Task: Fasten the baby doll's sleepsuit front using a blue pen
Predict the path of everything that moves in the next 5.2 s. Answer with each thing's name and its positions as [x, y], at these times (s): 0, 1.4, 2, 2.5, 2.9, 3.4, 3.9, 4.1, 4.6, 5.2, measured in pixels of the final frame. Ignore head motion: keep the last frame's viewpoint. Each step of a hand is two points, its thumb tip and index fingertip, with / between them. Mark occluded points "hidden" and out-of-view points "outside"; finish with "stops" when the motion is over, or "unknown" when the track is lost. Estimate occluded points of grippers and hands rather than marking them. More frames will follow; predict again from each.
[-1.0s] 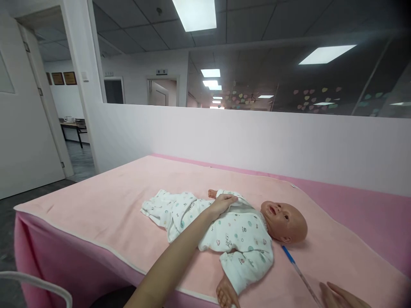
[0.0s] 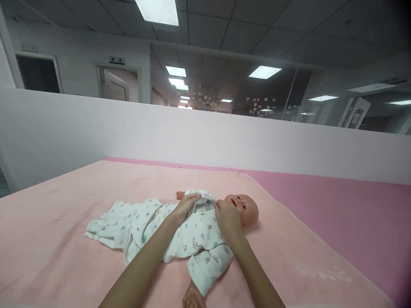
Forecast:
left hand: [202, 195]/[206, 199] [192, 203]/[194, 197] stops
right hand: [218, 204]/[215, 211] [214, 204]/[208, 199] [237, 197]/[233, 195] [253, 204]/[243, 201] unknown

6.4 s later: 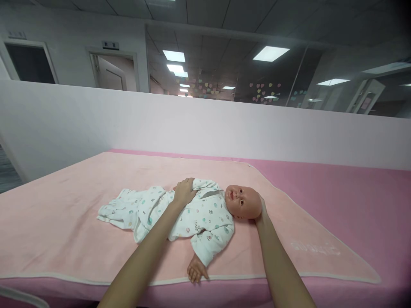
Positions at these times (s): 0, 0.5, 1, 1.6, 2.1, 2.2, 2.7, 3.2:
left hand: [196, 189]/[195, 181] [195, 189]/[195, 182] [199, 187]/[192, 174] [208, 192]/[209, 188] [208, 188]/[209, 192] [207, 185]/[210, 188] [211, 188]/[214, 189] [206, 185]/[209, 183]
right hand: [242, 191]/[238, 195] [244, 191]/[239, 196] [247, 190]/[239, 191] [260, 185]/[257, 184] [212, 198]/[208, 200] [212, 196]/[208, 198] [214, 193]/[209, 193] [222, 186]/[219, 179]

